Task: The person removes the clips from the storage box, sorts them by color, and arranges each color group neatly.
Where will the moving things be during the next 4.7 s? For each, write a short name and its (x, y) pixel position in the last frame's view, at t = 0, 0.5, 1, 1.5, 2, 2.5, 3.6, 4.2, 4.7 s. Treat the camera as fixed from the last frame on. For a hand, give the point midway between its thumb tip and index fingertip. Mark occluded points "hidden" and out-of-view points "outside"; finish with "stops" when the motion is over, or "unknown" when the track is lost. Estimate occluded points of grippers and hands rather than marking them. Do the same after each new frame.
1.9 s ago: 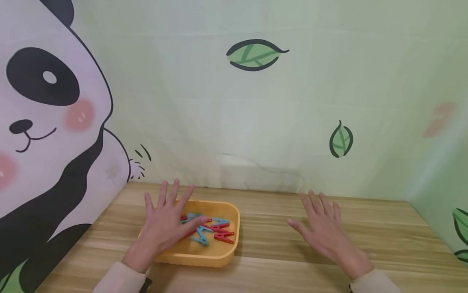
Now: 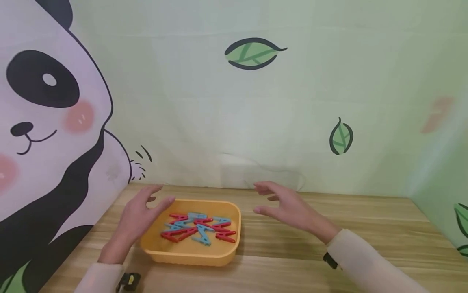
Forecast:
red plastic clip: (225, 236) (225, 236) (225, 236) (225, 236) (225, 236) (220, 237) (216, 237) (219, 217) (238, 205)
left hand: (171, 188) (164, 201) (161, 204) stops
right hand: (249, 193) (241, 197) (233, 203) (222, 213) (218, 227) (216, 230) (213, 230) (215, 214) (232, 203)

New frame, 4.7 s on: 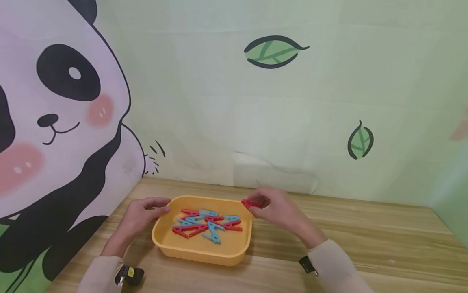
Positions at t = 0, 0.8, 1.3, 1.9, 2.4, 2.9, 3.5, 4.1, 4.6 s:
red plastic clip: (251, 204) (274, 206) (281, 213) (282, 224) (282, 228) (282, 229) (282, 231) stops
right hand: (244, 202) (268, 200) (274, 208) (275, 217) (274, 221) (276, 221) (275, 223) (273, 222) (273, 211)

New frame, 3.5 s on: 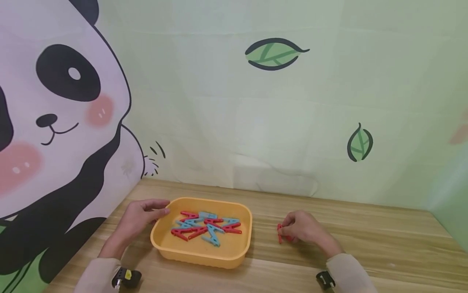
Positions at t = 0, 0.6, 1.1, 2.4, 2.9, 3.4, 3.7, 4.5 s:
right hand: (275, 225) (273, 224) (273, 213) (233, 209) (228, 213) (223, 221) (223, 222) (224, 226)

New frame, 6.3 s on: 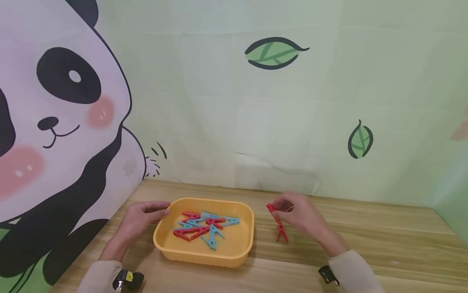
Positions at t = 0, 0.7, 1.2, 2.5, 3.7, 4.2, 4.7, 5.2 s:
red plastic clip: (274, 212) (293, 217) (298, 224) (301, 233) stops
right hand: (267, 205) (284, 211) (290, 217) (291, 224) (291, 213) (266, 205) (236, 205) (217, 209)

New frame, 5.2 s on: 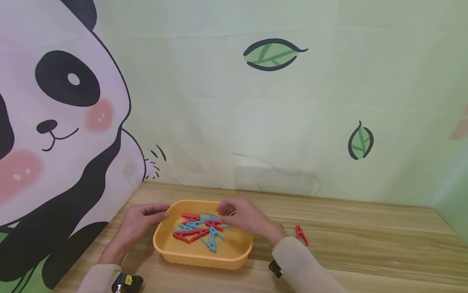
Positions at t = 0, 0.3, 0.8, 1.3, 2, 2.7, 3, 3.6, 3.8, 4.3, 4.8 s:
red plastic clip: (214, 225) (214, 225) (212, 223) (214, 225) (214, 225) (212, 220) (216, 218) (227, 216) (235, 216) (256, 217) (275, 216)
right hand: (217, 211) (213, 214) (211, 218) (212, 221) (213, 222) (210, 217) (213, 215) (224, 213) (231, 214) (250, 214) (268, 213)

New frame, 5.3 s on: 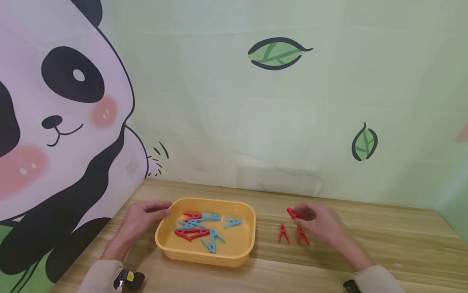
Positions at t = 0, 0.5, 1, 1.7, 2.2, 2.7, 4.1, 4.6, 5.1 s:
red plastic clip: (295, 215) (310, 218) (316, 224) (318, 234) (319, 236) (320, 236) (321, 236) (319, 240) (319, 240)
right hand: (286, 212) (300, 215) (305, 218) (308, 226) (309, 226) (309, 226) (309, 225) (303, 214) (269, 202)

